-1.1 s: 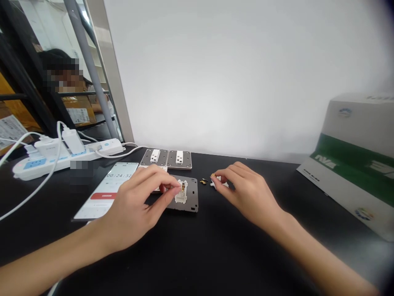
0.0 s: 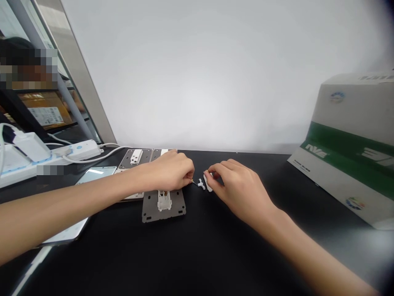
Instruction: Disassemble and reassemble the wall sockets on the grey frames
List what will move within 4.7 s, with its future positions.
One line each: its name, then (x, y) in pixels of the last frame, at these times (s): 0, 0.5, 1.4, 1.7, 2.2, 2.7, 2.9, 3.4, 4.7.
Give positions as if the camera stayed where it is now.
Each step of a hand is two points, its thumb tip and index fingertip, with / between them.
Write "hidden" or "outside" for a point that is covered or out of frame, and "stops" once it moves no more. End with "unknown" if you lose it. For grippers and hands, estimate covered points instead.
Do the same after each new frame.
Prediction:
small brass terminal block: hidden (192, 184) hidden hidden hidden hidden hidden hidden (143, 206)
copper contact clip: hidden hidden hidden hidden hidden (153, 217) (151, 203) (169, 196) (148, 210)
left hand: (190, 179)/(185, 184) (189, 181)/(188, 187) (194, 184)/(189, 186) (191, 184)/(185, 188) (177, 178)/(174, 180) (135, 220)/(132, 227) (138, 229)/(134, 237) (141, 223)/(140, 230) (142, 207)/(145, 207)
right hand: (211, 173)/(212, 178) (210, 174)/(212, 180) (210, 175)/(212, 180) (211, 175)/(212, 181) (202, 169)/(200, 176) (157, 217)/(155, 217) (157, 205)/(154, 204) (171, 202)/(169, 200) (150, 216)/(146, 215)

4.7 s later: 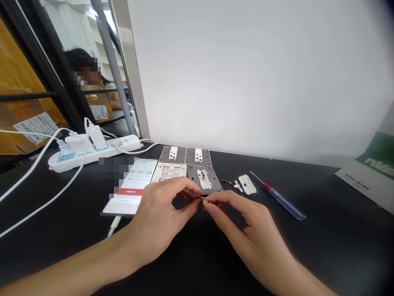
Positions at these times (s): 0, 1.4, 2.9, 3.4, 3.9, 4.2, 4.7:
small brass terminal block: (204, 197) (207, 200) (210, 208) (215, 208) (211, 206) stops
copper contact clip: (206, 202) (208, 201) (208, 211) (216, 210) (212, 206) stops
left hand: (197, 199)/(203, 199) (204, 205)/(203, 210) (214, 206)/(203, 220) (216, 204)/(210, 212) (213, 205)/(208, 209) (213, 202)/(208, 212) (215, 206)/(203, 223)
right hand: (210, 208)/(203, 206) (212, 203)/(206, 209) (221, 216)/(211, 212) (221, 211)/(212, 205) (220, 206)/(213, 209) (220, 210)/(213, 207) (223, 209)/(216, 207)

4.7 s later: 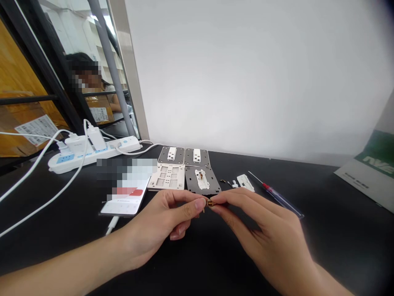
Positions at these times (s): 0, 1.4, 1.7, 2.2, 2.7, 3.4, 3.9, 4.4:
small brass terminal block: (209, 202) (209, 207) (208, 207) (209, 207) (209, 215) (202, 198) (201, 199) (199, 194)
copper contact clip: (207, 205) (207, 210) (207, 208) (207, 209) (209, 216) (199, 201) (200, 200) (198, 195)
red and blue screwdriver: (277, 196) (277, 196) (277, 196) (277, 196) (277, 196) (277, 196) (279, 180) (240, 206)
left hand: (211, 203)/(199, 221) (204, 193)/(202, 218) (206, 199)/(200, 217) (208, 198)/(204, 217) (212, 220)/(206, 222) (202, 195)/(200, 208) (203, 195)/(198, 206) (200, 191)/(194, 200)
right hand: (219, 207)/(213, 205) (220, 209)/(215, 212) (220, 210)/(216, 211) (220, 208)/(215, 209) (221, 215)/(213, 223) (264, 182)/(266, 176) (269, 186)/(261, 172) (238, 217)/(228, 205)

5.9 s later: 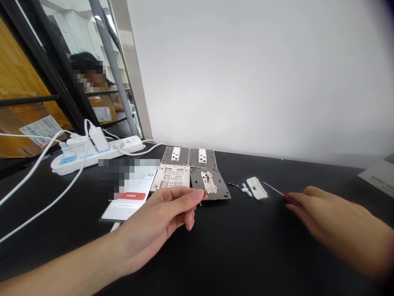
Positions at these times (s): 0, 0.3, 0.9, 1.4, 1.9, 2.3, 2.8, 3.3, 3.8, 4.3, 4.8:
grey socket frame with open white module: (209, 183) (209, 183) (209, 183) (209, 183) (214, 189) (220, 232) (220, 240) (220, 238) (223, 242) (222, 241) (214, 212)
small brass terminal block: (205, 194) (208, 197) (215, 211) (227, 223) (231, 206) (214, 211) (215, 220) (216, 224) (220, 228) (219, 229) (211, 203)
copper contact clip: (203, 199) (206, 202) (215, 214) (227, 223) (232, 209) (214, 215) (216, 225) (217, 227) (220, 232) (220, 232) (212, 207)
red and blue screwdriver: (291, 199) (294, 203) (305, 218) stops
left hand: (202, 191)/(204, 201) (206, 194)/(207, 202) (218, 208)/(217, 225) (223, 204)/(211, 168) (219, 213)/(220, 168) (224, 277)/(228, 196) (222, 288)/(228, 209) (218, 280)/(218, 216) (217, 286)/(224, 230) (217, 286)/(225, 234) (212, 241)/(214, 202)

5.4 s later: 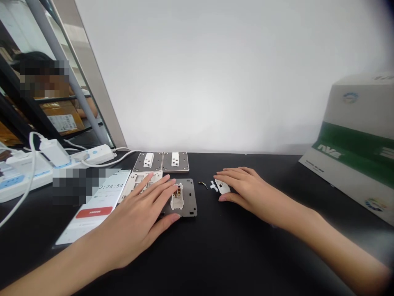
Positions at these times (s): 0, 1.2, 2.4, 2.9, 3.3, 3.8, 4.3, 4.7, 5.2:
white socket module cover: (222, 186) (180, 213) (174, 214) (172, 213) (177, 212) (180, 213) (183, 223) (191, 220) (217, 197)
small dark metal contact: (201, 183) (201, 183) (200, 183) (203, 177) (199, 194) (197, 188) (211, 178) (200, 182) (213, 169)
left hand: (176, 216)/(181, 187) (177, 200)/(181, 201) (182, 211)/(181, 215) (174, 203)/(178, 217) (179, 215)/(185, 216) (175, 217)/(178, 217) (170, 230)/(184, 228) (166, 235)/(189, 229) (219, 219)/(216, 214)
right hand: (221, 195)/(214, 178) (186, 234)/(179, 203) (206, 184)/(202, 181) (205, 181)/(204, 182) (204, 197)/(204, 203) (204, 192)/(197, 191) (218, 182)/(211, 183) (206, 187)/(200, 185) (220, 172)/(214, 170)

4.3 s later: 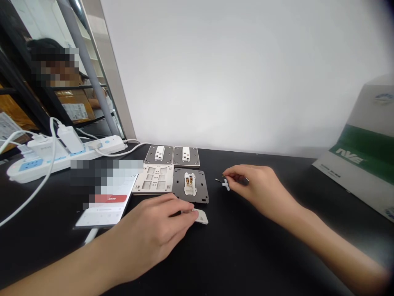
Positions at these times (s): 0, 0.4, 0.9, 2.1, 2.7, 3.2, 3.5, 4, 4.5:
grey socket frame with open white module: (190, 185) (190, 185) (190, 185) (190, 185) (190, 185) (190, 185) (190, 185) (191, 186) (201, 207)
white socket module cover: (198, 216) (205, 214) (230, 194) (227, 204) stops
small dark metal contact: (223, 175) (214, 177) (230, 166) (211, 184) (211, 183) (212, 183) (212, 187) (208, 188) (199, 200)
left hand: (187, 221)/(199, 221) (182, 226)/(204, 222) (234, 215)/(229, 210) (205, 171)/(201, 188) (209, 178)/(208, 185) (210, 180)/(211, 184) (202, 183)/(200, 191) (202, 205)/(200, 166) (212, 233)/(203, 183)
right hand: (232, 179)/(224, 179) (222, 182)/(215, 180) (237, 169)/(231, 166) (217, 187)/(213, 189) (214, 188)/(210, 192) (212, 185)/(211, 196) (214, 181)/(212, 188) (213, 188)/(210, 192) (207, 202)/(206, 211)

